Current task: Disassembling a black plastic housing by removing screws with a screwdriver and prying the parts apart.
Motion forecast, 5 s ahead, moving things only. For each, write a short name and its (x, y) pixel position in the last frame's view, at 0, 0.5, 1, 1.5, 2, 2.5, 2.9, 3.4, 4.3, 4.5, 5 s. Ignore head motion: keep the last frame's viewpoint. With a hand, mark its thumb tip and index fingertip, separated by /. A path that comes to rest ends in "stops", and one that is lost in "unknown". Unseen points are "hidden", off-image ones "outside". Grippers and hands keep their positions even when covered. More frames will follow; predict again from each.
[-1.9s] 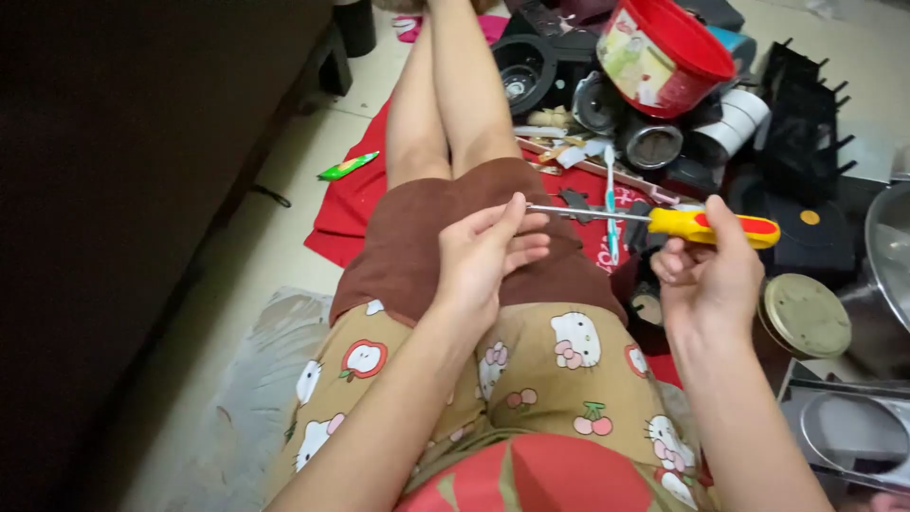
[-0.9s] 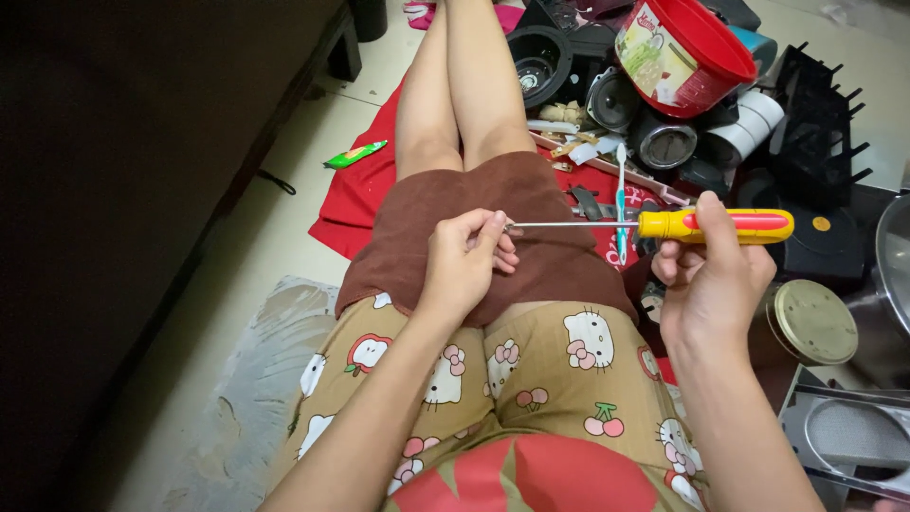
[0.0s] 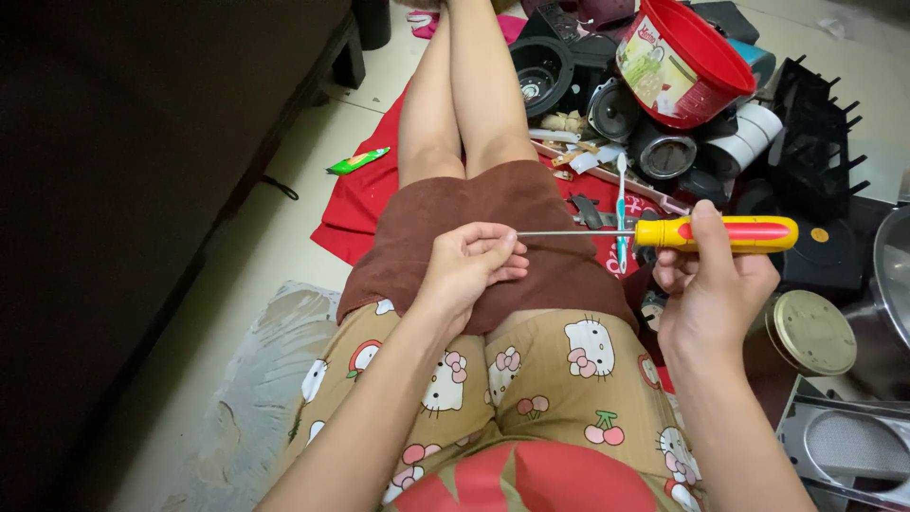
yellow and red screwdriver: (655, 233) (664, 233) (663, 233) (665, 233) (654, 234) (689, 223) (694, 225) (694, 205) (667, 169) (665, 174) (661, 176)
small silver screw: (515, 235) (513, 230) (512, 232) (515, 235) (505, 223) (537, 195) (543, 195) (547, 173) (532, 148) (529, 155) (524, 160)
left hand: (509, 239)/(514, 237) (502, 235)/(512, 228) (506, 234)/(520, 227) (507, 233)/(523, 232) (497, 220)/(518, 217) (469, 191)/(475, 194) (454, 216)/(425, 181) (439, 215)/(386, 195) (387, 107)/(395, 98) (386, 106)/(394, 95) (393, 108)/(406, 97)
right hand: (710, 208)/(701, 219) (724, 207)/(714, 218) (722, 209)/(715, 219) (723, 211)/(714, 223) (712, 215)/(701, 221) (755, 211)/(739, 217) (757, 215)/(743, 222) (758, 192)/(742, 202) (727, 152)/(705, 163) (724, 160)/(703, 167) (720, 160)/(700, 169)

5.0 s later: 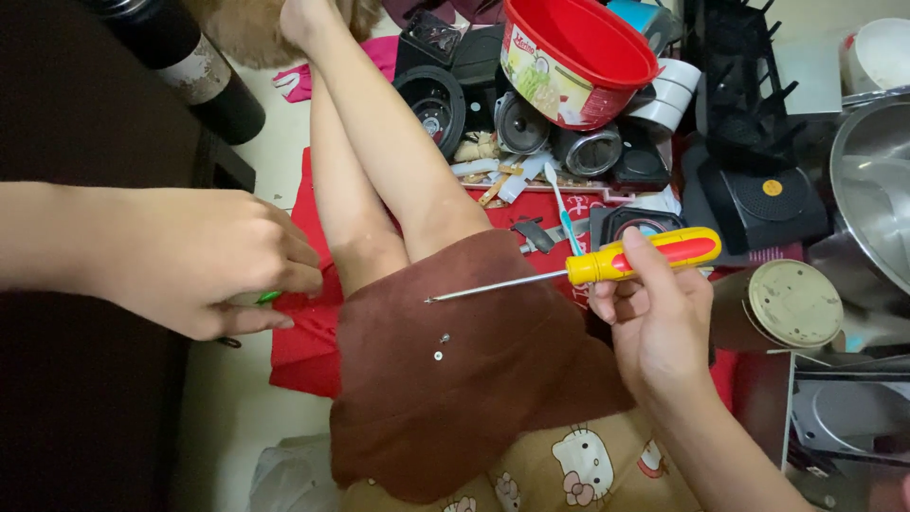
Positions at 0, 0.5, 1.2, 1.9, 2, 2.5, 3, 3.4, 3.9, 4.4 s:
yellow and red screwdriver: (583, 267) (586, 275) (588, 280) (771, 287) (827, 300) (879, 356) (774, 346) (740, 342) (714, 344) (696, 341)
black plastic speaker housing: (600, 324) (600, 324) (600, 324) (600, 324) (600, 324) (600, 324) (649, 320) stops
small silver screw: (429, 300) (433, 308) (434, 310) (567, 266) (620, 264) (684, 304) (629, 339) (623, 345) (622, 357) hidden
left hand: (256, 322)/(266, 299) (243, 333)/(252, 314) (263, 297)/(274, 277) (452, 312)/(458, 308) (519, 341)/(521, 330) (711, 415)/(690, 387) (690, 425)/(682, 412) (684, 404)/(681, 401) (683, 392)/(679, 393) (686, 391)/(679, 393)
right hand: (641, 237)/(623, 246) (643, 245)/(619, 260) (647, 252)/(629, 259) (868, 276)/(840, 277) outside/(902, 297) outside (835, 334)/(834, 339) (788, 325)/(782, 329) (750, 323)/(742, 332) (720, 322)/(727, 331)

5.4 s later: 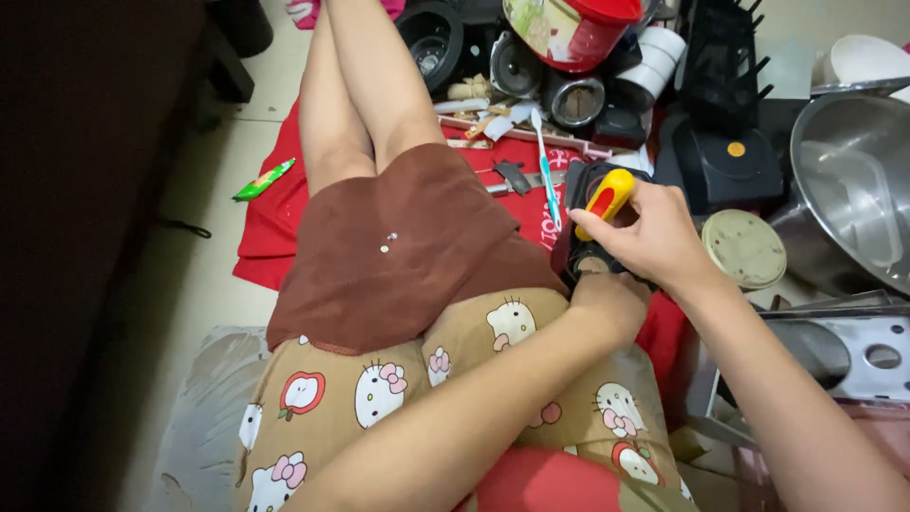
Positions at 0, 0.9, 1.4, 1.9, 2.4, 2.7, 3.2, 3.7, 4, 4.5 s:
yellow and red screwdriver: (590, 223) (590, 201) (593, 212) (593, 213) (590, 220) (590, 222) (587, 220) (592, 212) (588, 223) (588, 224)
left hand: (633, 297)/(623, 309) (599, 226)/(581, 180) (602, 241)/(594, 209) (606, 235)/(602, 212) (599, 243)/(586, 221) (608, 244)/(588, 233) (601, 246)/(580, 235) (588, 238)/(585, 227) stops
right hand: (574, 218)/(600, 214) (599, 207)/(594, 165) (612, 201)/(618, 183) (579, 200)/(656, 201) (623, 210)/(604, 181) (603, 212)/(622, 187) (620, 219)/(614, 204) (588, 220)/(622, 197) (594, 230)/(605, 198) (595, 225)/(607, 201)

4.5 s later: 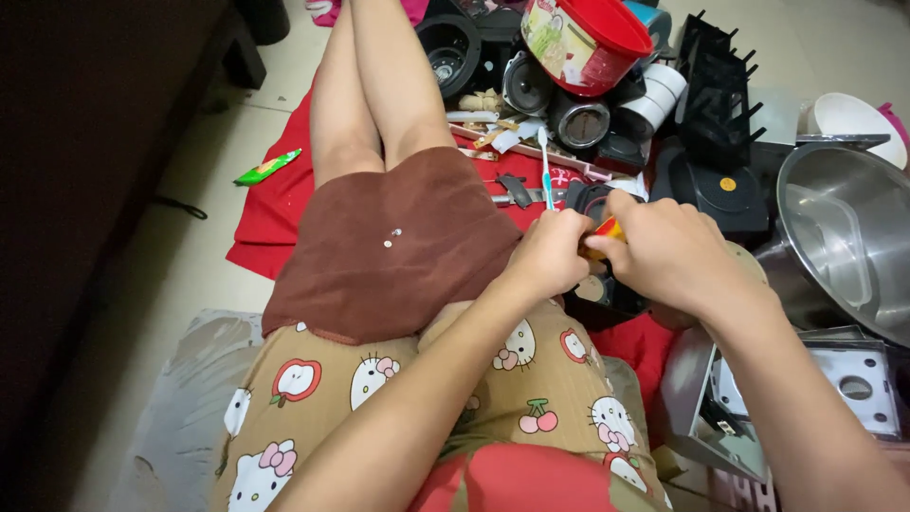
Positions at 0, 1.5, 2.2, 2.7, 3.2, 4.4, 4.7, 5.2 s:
yellow and red screwdriver: (596, 245) (598, 255) (613, 217) (436, 319) (463, 315) (438, 310) (425, 256) (516, 216)
black plastic speaker housing: (606, 290) (605, 285) (593, 287) (593, 287) (601, 279) (555, 290) stops
left hand: (589, 259)/(591, 251) (573, 288)/(560, 263) (533, 261)/(532, 228) (371, 311)/(374, 311) (413, 299)/(406, 307) (408, 308)/(400, 315) (396, 265)/(398, 286) (380, 243)/(367, 221)
right hand: (605, 246)/(617, 225) (604, 232)/(641, 243) (681, 196)/(675, 214) (614, 283)/(615, 276) (602, 315)/(621, 216) (545, 212)/(547, 214) (447, 231)/(419, 238) (549, 191)/(513, 190)

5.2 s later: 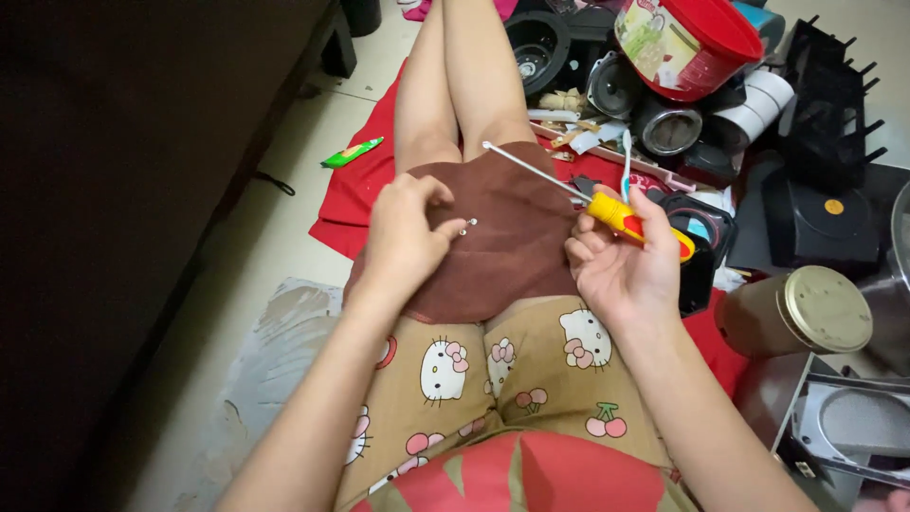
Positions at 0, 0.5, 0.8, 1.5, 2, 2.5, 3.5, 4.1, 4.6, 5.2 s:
yellow and red screwdriver: (603, 208) (585, 212) (578, 214) (567, 225) (565, 226) (566, 230) (578, 214) (777, 220) (796, 280) (750, 281)
black plastic speaker housing: (682, 273) (682, 273) (682, 273) (682, 273) (682, 273) (682, 273) (682, 273) (682, 273) (676, 259) (668, 261)
small silver screw: (462, 232) (450, 210) (443, 196) (434, 195) (435, 197) (428, 211) (440, 181) (639, 159) (669, 232) (639, 257)
left hand: (458, 229)/(448, 206) (456, 234)/(453, 234) (440, 200)/(437, 195) (416, 192)/(424, 191) (417, 194)/(426, 192) (420, 203)/(425, 215) (502, 182)/(513, 188) (698, 276)/(675, 237) (688, 312)/(690, 316) (685, 322)/(681, 323)
right hand: (643, 183)/(602, 181) (624, 185)/(588, 182) (597, 197)/(577, 182) (579, 216)/(565, 194) (576, 217)/(561, 196) (565, 230)/(562, 201) (614, 203)/(600, 184) (860, 220)/(851, 248) (867, 283)/(866, 296) (807, 268)/(806, 275)

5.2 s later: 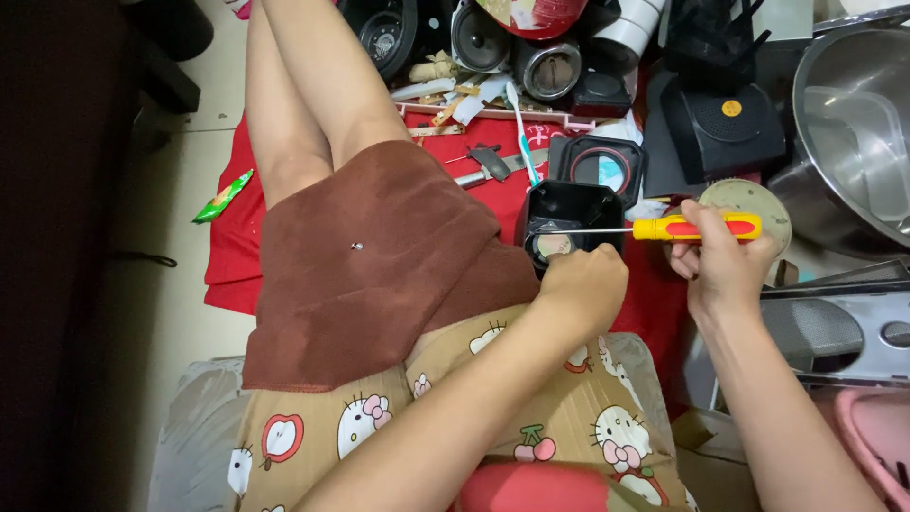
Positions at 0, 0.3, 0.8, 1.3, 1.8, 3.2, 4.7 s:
yellow and red screwdriver: (647, 229) (637, 229) (626, 224) (594, 213) (576, 210) (532, 206) (517, 206)
black plastic speaker housing: (572, 223) (571, 223) (572, 222) (571, 225) (570, 225) (557, 236) (552, 276)
left hand: (601, 282)/(599, 282) (602, 287)/(598, 284) (596, 297)/(600, 286) (597, 290)/(598, 283) (602, 282)/(597, 276) (587, 301)/(577, 296) (523, 233)/(504, 172)
right hand: (696, 204)/(697, 211) (682, 203)/(681, 214) (665, 196)/(676, 208) (616, 185)/(623, 198) (584, 183)/(602, 194) (515, 188)/(550, 186) (516, 222)/(521, 181)

